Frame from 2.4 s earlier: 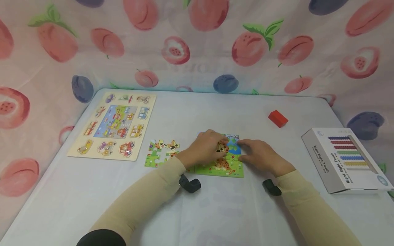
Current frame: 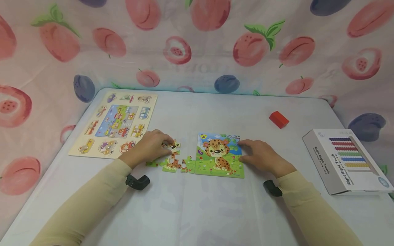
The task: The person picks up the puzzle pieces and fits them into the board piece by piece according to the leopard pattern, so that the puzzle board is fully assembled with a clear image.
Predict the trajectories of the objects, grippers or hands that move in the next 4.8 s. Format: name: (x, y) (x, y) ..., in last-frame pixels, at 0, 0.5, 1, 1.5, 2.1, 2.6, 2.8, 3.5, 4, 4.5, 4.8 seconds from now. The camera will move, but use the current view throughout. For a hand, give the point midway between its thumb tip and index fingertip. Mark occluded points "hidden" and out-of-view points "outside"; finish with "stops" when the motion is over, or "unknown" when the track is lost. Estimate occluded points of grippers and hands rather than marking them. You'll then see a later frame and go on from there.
leopard face puzzle piece: (173, 146) (173, 145) (179, 144) (198, 148) (209, 151) (215, 151) (216, 151) stops
left hand: (174, 148) (174, 148) (179, 147) (197, 150) (210, 153) (215, 154) (216, 155) (219, 153) stops

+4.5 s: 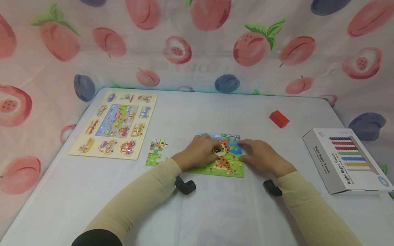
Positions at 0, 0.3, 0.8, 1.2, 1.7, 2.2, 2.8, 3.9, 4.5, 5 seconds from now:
flower and leopard cheek puzzle piece: (158, 145) (158, 145) (158, 145) (158, 145) (158, 145) (158, 145) (159, 145) (159, 143) (161, 140) (171, 143)
left hand: (221, 153) (220, 153) (209, 149) (196, 146) (182, 147) (170, 146) (156, 143) (155, 144) (157, 140) (167, 142)

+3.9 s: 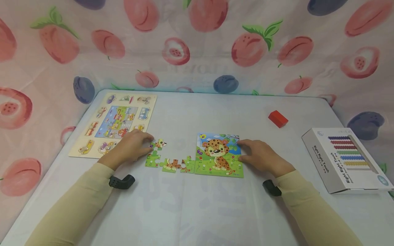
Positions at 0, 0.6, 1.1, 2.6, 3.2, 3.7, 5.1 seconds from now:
flower and leopard cheek puzzle piece: (158, 144) (160, 141) (170, 143) (200, 151) (204, 151) stops
left hand: (154, 145) (156, 141) (166, 142) (196, 151) (201, 153) (203, 153) (205, 152)

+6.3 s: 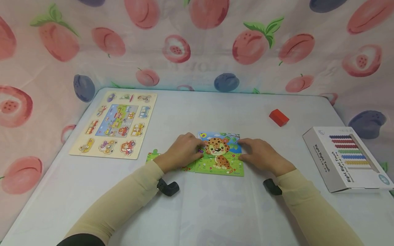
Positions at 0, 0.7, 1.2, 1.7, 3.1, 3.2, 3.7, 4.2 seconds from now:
left hand: (205, 151) (206, 151) (208, 151) (207, 151) (173, 156) (169, 157) (158, 158) (157, 157)

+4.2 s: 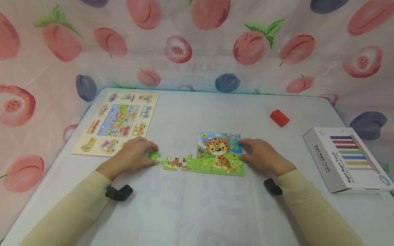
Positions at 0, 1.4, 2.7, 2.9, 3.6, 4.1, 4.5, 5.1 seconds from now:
green grass corner puzzle piece: (155, 156) (183, 157) (204, 161) (204, 161) (206, 161) (206, 161) (206, 161) (206, 164)
left hand: (158, 157) (188, 158) (207, 162) (208, 162) (210, 161) (212, 162) (212, 162) (207, 162)

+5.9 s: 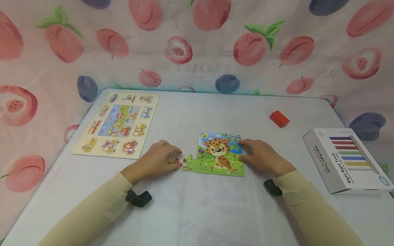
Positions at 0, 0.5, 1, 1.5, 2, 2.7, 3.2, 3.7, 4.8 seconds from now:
leopard paws puzzle piece: (175, 162) (174, 163) (173, 163) (172, 163) (173, 163) (178, 161) (194, 161) (208, 163) (218, 163)
left hand: (182, 161) (173, 161) (171, 162) (170, 164) (170, 164) (175, 161) (191, 162) (205, 163) (219, 165)

